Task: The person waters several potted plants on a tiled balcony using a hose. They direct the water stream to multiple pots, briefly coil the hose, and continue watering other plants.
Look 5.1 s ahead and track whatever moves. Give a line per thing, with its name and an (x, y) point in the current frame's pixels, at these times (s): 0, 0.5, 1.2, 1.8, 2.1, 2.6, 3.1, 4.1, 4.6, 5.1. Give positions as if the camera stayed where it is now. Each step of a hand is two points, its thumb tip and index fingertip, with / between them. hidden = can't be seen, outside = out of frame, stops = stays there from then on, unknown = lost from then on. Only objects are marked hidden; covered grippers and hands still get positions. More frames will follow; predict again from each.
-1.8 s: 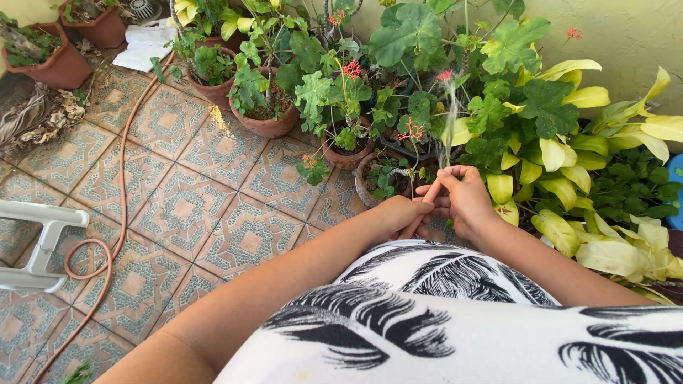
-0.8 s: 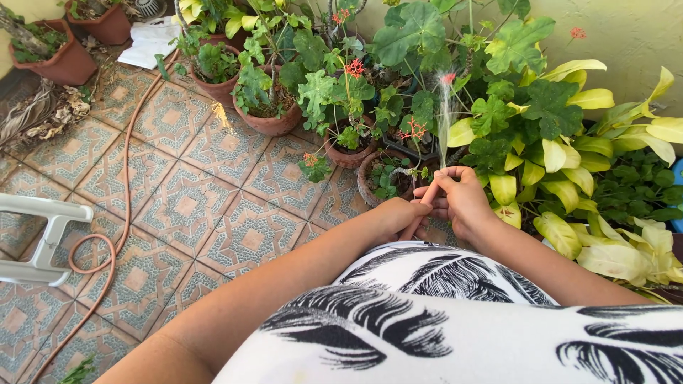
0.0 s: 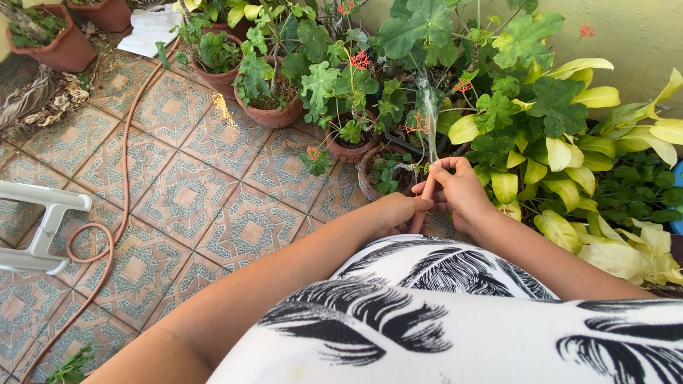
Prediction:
orange garden hose: (428, 191) (429, 190) (429, 190) (430, 196) (433, 200) (435, 204) (438, 206) (420, 217) stops
left hand: (433, 204)/(431, 220) (436, 205)/(436, 221) (437, 206)/(436, 221) (439, 209)/(437, 225) (436, 213)/(434, 228) (436, 214)/(434, 228) (439, 217)/(436, 231) (428, 228)/(418, 242) (420, 228)/(412, 242) (421, 228)/(406, 232)
right hand: (433, 164)/(439, 164) (432, 164)/(437, 163) (433, 164)/(438, 162) (436, 170)/(442, 170) (439, 178)/(445, 178) (444, 181)/(449, 184) (446, 185)/(451, 187) (423, 199)/(418, 216) stops

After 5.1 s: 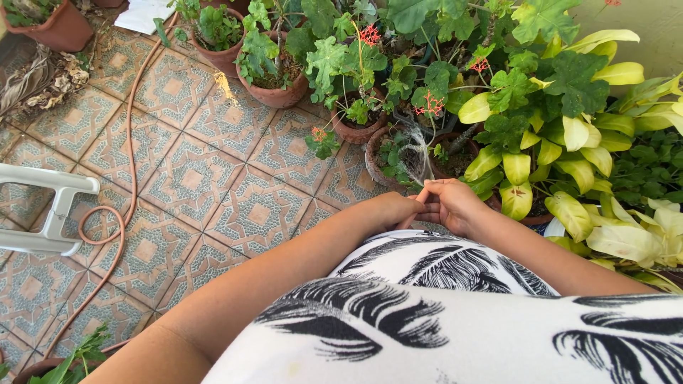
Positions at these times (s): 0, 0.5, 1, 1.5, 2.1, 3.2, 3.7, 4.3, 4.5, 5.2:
orange garden hose: (422, 197) (423, 198) (420, 195) (416, 190) (415, 187) (417, 182) (414, 180) (401, 172) (397, 163) (381, 110)
left hand: (426, 208)/(410, 213) (426, 210)/(410, 212) (421, 206)/(409, 209) (423, 205)/(414, 215) (426, 204)/(417, 214) (429, 197)/(420, 209) (426, 196)/(416, 207) (411, 187)/(405, 200) (406, 175)/(399, 187) (384, 115)/(384, 134)
right hand: (423, 178)/(418, 197) (424, 180)/(419, 199) (420, 179)/(417, 197) (414, 169)/(419, 172) (411, 168)/(416, 167) (412, 162)/(416, 161) (409, 161)/(413, 160) (397, 149)/(404, 150) (394, 138)/(399, 139) (382, 85)/(387, 84)

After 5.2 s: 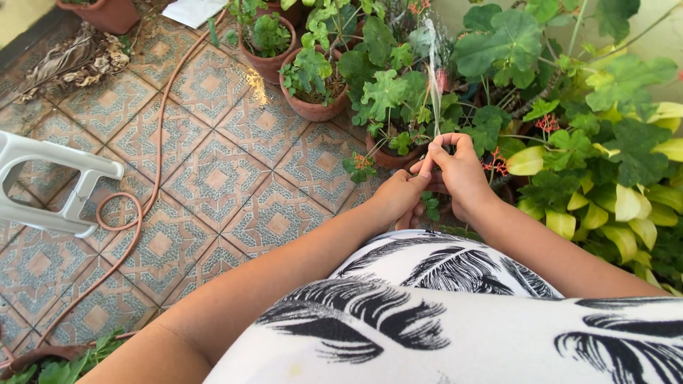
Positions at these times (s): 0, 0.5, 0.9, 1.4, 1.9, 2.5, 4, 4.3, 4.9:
orange garden hose: (426, 166) (432, 149) (433, 147) (427, 120) (397, 86) (387, 75) (394, 78) (393, 83) (396, 86)
left hand: (429, 174)/(423, 189) (435, 154)/(427, 172) (437, 153)/(429, 170) (425, 120)/(419, 141) (394, 85)/(390, 106) (388, 68)/(384, 95) (394, 73)/(393, 95) (394, 77)/(392, 101) (395, 83)/(394, 104)
right hand: (432, 144)/(437, 142) (437, 126)/(443, 124) (439, 124)/(443, 123) (437, 99)/(442, 101) (408, 67)/(414, 71) (396, 55)/(405, 61) (401, 62)/(409, 64) (399, 65)/(407, 68) (402, 69)/(411, 72)

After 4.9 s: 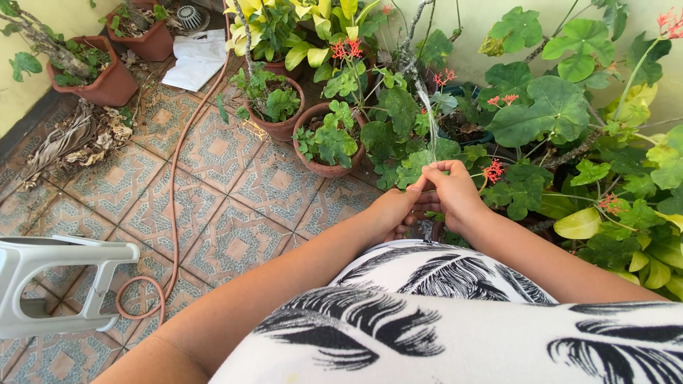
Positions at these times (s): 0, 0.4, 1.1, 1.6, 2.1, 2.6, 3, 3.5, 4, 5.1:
orange garden hose: (420, 183) (424, 182) (423, 179) (423, 180) (420, 182) (397, 193) (391, 194) (388, 194) (395, 196) (393, 201)
left hand: (420, 184)/(419, 201) (423, 181)/(422, 199) (423, 178)/(422, 194) (422, 181)/(421, 196) (424, 181)/(422, 195) (401, 199)/(407, 204) (400, 199)/(409, 209) (396, 198)/(404, 209) (402, 202)/(408, 211) (399, 207)/(408, 216)
right hand: (426, 167)/(434, 167) (429, 166)/(436, 166) (430, 162)/(437, 161) (430, 163)/(437, 161) (424, 167)/(431, 165) (393, 178)/(399, 175) (387, 180)/(390, 176) (381, 181)/(385, 178) (390, 185)/(394, 181) (390, 190)/(392, 186)

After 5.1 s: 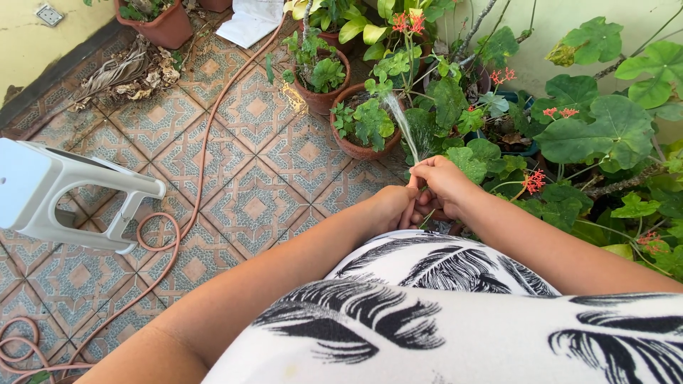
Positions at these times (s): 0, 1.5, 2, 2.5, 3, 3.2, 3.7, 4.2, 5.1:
orange garden hose: (413, 183) (387, 178) (378, 160) (365, 129) (335, 98) (337, 97) (352, 96) (363, 92) (364, 94)
left hand: (418, 191)/(424, 201) (394, 185)/(400, 191) (386, 168)/(392, 169) (368, 133)/(370, 135) (334, 91)/(345, 111) (336, 96)/(346, 103) (356, 98)/(364, 117) (368, 99)/(375, 118) (369, 105)/(377, 123)
right hand: (412, 171)/(416, 169) (384, 161)/(389, 162) (372, 146)/(378, 143) (361, 109)/(370, 111) (339, 79)/(349, 83) (340, 76)/(350, 81) (353, 75)/(363, 79) (360, 70)/(369, 73) (360, 73)/(368, 75)

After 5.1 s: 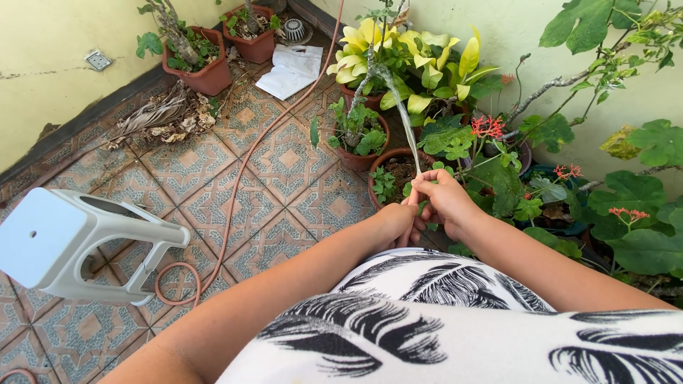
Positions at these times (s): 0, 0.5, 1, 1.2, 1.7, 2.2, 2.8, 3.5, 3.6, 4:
orange garden hose: (413, 197) (417, 204) (427, 212) (430, 211) (425, 205) (423, 204) stops
left hand: (416, 206)/(424, 226) (421, 207)/(424, 228) (429, 216)/(431, 223) (429, 214)/(432, 230) (425, 206)/(423, 231) (423, 203)/(421, 229) stops
right hand: (412, 181)/(419, 180) (418, 188)/(426, 190) (433, 197)/(439, 202) (434, 197)/(443, 200) (428, 191)/(436, 194) (425, 190)/(434, 193) stops

